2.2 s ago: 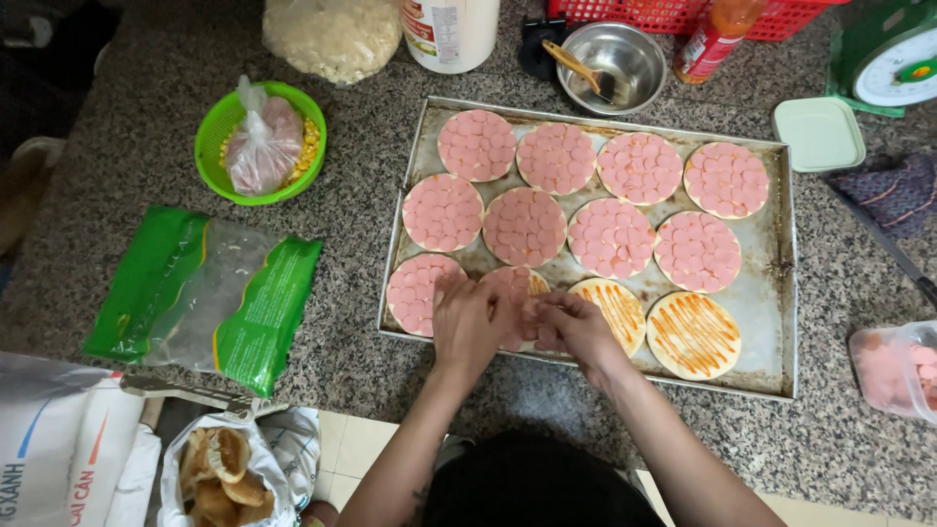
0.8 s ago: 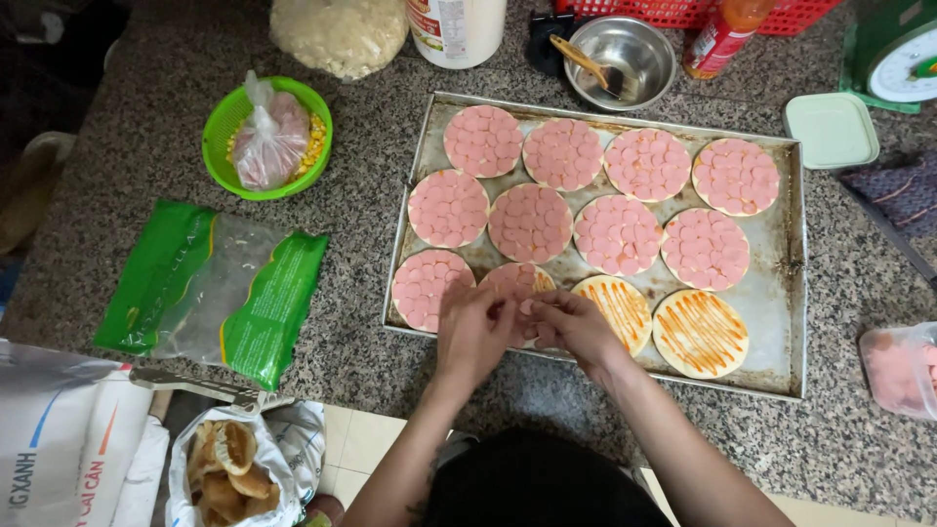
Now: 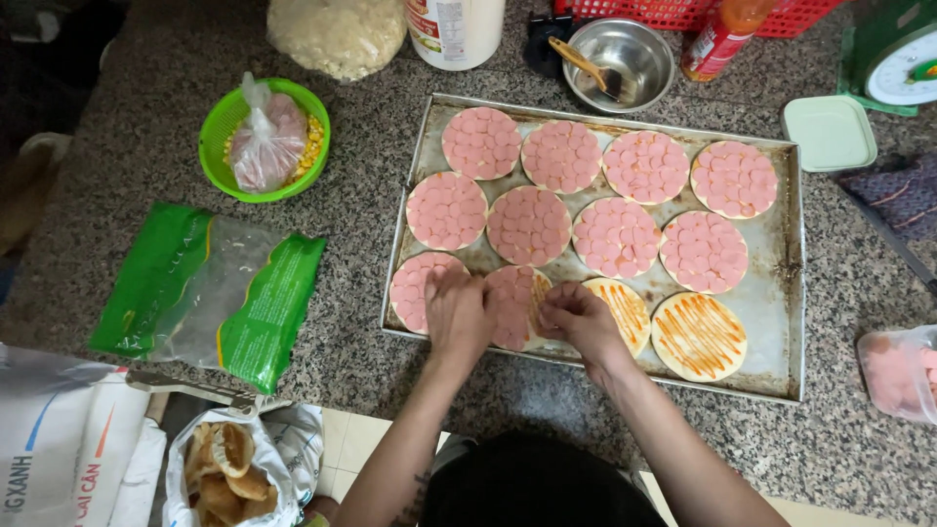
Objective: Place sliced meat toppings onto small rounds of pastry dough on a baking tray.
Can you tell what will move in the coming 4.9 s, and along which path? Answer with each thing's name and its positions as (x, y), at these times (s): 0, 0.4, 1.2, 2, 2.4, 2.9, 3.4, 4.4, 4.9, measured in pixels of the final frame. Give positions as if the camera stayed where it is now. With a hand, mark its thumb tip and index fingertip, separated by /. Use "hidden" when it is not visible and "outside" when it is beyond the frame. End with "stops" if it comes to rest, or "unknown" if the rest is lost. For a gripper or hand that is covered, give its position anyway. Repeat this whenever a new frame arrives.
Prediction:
left hand: (493, 293)/(480, 298) (496, 290)/(484, 295) (492, 294)/(484, 308) (542, 315)/(529, 313) (530, 291)/(521, 295) (527, 283)/(515, 283) (520, 268)/(504, 270) (715, 285)/(705, 279) (703, 287)/(694, 278)
right hand: (539, 310)/(544, 298) (539, 305)/(544, 293) (548, 306)/(550, 291) (550, 306)/(550, 291) (588, 306)/(583, 299) (590, 308)/(585, 304) (622, 295)/(615, 291) (798, 321)/(795, 269) (803, 281)/(797, 295)

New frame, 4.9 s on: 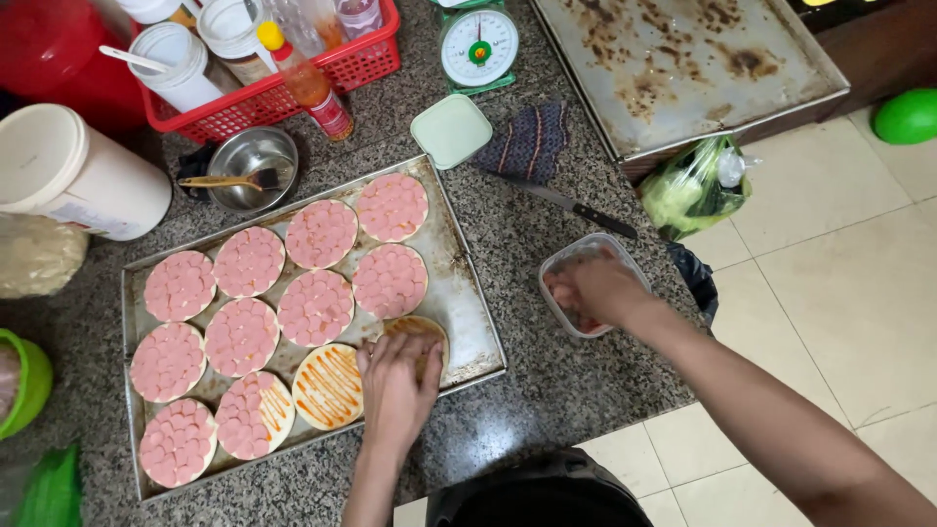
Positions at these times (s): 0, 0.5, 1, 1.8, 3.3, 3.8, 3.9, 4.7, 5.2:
handful of pink sausage slices: (574, 290) (585, 266) (506, 274) (329, 385) (345, 414) (328, 429) (324, 429) (348, 418) (339, 423)
left hand: (436, 351)/(434, 343) (438, 354)/(434, 345) (441, 347)/(441, 328) (219, 416)/(231, 406) (283, 414)/(285, 419) (269, 428)/(270, 431) (264, 426)/(272, 424) (276, 423)/(279, 428) (265, 421)/(273, 423)
right hand: (561, 294)/(569, 307) (588, 267)/(575, 250) (497, 272)/(510, 270) (325, 374)/(321, 362) (336, 408)/(341, 404) (315, 417)/(319, 411) (317, 417)/(318, 409) (343, 405)/(344, 399) (330, 404)/(335, 406)

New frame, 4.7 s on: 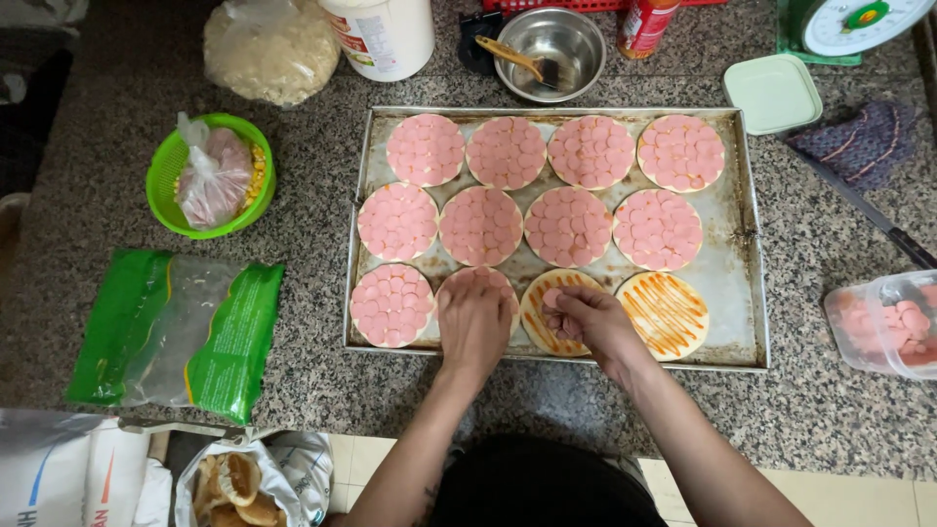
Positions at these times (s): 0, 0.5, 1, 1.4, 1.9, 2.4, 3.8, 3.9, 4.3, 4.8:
handful of pink sausage slices: (558, 310) (552, 312) (548, 315) (562, 308) (551, 312) (546, 314) (548, 318) (543, 318) (537, 315) (533, 322)
left hand: (508, 294)/(498, 300) (506, 289)/(499, 294) (532, 303)/(518, 311) (518, 311)/(506, 318) (508, 308)/(495, 311) (512, 310)/(498, 315) (496, 320)/(483, 323) (495, 321)/(479, 321) (516, 304)/(508, 304) (514, 305)/(513, 303)
right hand: (560, 296)/(552, 292) (553, 292)/(545, 296) (548, 293)/(542, 301) (563, 286)/(556, 294) (547, 303)/(546, 296) (542, 301)/(539, 295) (542, 299)/(532, 298) (539, 301)/(530, 294) (532, 299)/(527, 293) (529, 303)/(523, 300)

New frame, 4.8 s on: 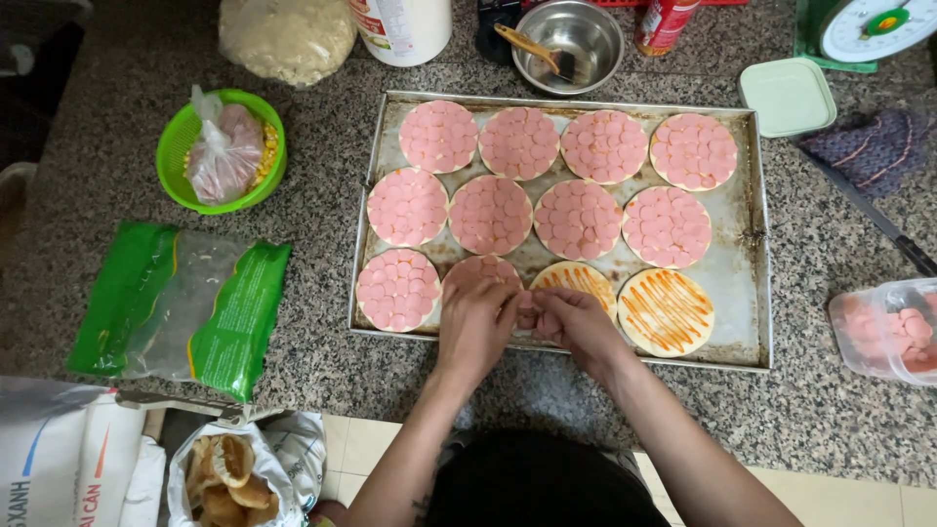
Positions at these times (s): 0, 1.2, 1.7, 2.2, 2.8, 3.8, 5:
handful of pink sausage slices: (537, 313) (544, 315) (542, 314) (548, 309) (540, 316) (575, 310) (608, 295)
left hand: (519, 296)/(518, 294) (499, 284)/(489, 289) (521, 284)/(513, 284) (511, 296)/(498, 295) (527, 295)/(518, 289) (522, 317)/(512, 328) (598, 288)/(600, 290)
right hand: (534, 294)/(528, 291) (545, 297)/(538, 299) (538, 299)/(532, 296) (542, 296)/(541, 295) (534, 308)/(533, 303) (576, 293)/(572, 294) (613, 289)/(607, 289)

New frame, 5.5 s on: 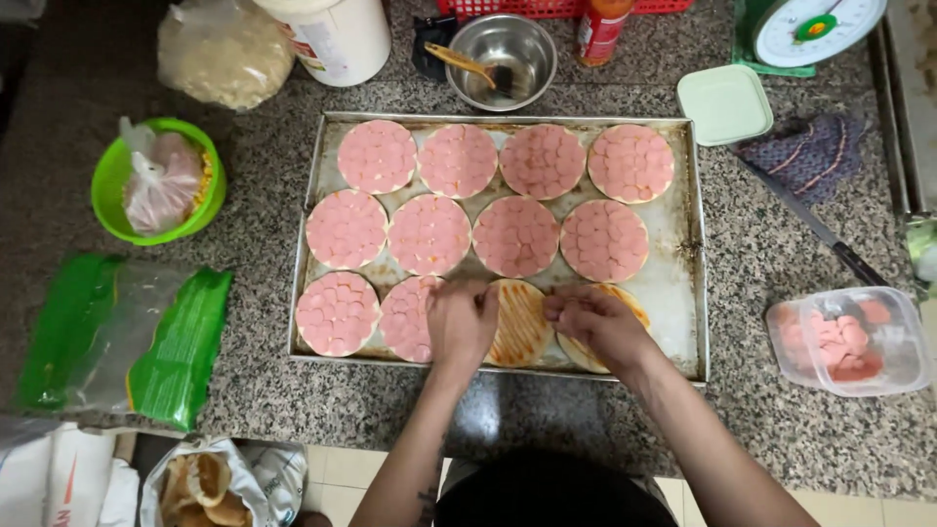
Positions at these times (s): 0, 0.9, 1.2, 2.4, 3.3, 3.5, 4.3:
left hand: (497, 289)/(491, 305) (514, 289)/(506, 290) (543, 309)/(544, 297) (490, 298)/(488, 303) (502, 302)/(490, 306) (508, 296)/(496, 305) (508, 316)/(500, 323)
right hand: (567, 317)/(560, 293) (571, 287)/(551, 296) (571, 284)/(548, 291) (557, 303)/(551, 290) stops

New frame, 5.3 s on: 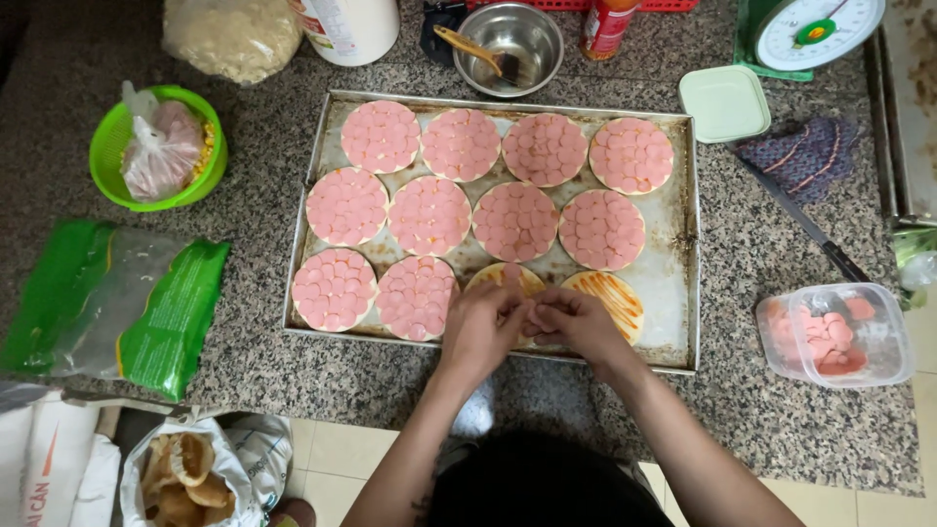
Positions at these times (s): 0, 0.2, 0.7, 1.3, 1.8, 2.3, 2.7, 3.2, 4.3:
left hand: (529, 312)/(520, 310) (513, 302)/(507, 304) (508, 314)/(497, 321) (528, 313)/(524, 307) (510, 329)/(502, 338) (509, 329)/(496, 332) (537, 314)/(526, 314) (524, 318)/(525, 308) (494, 280)/(484, 280)

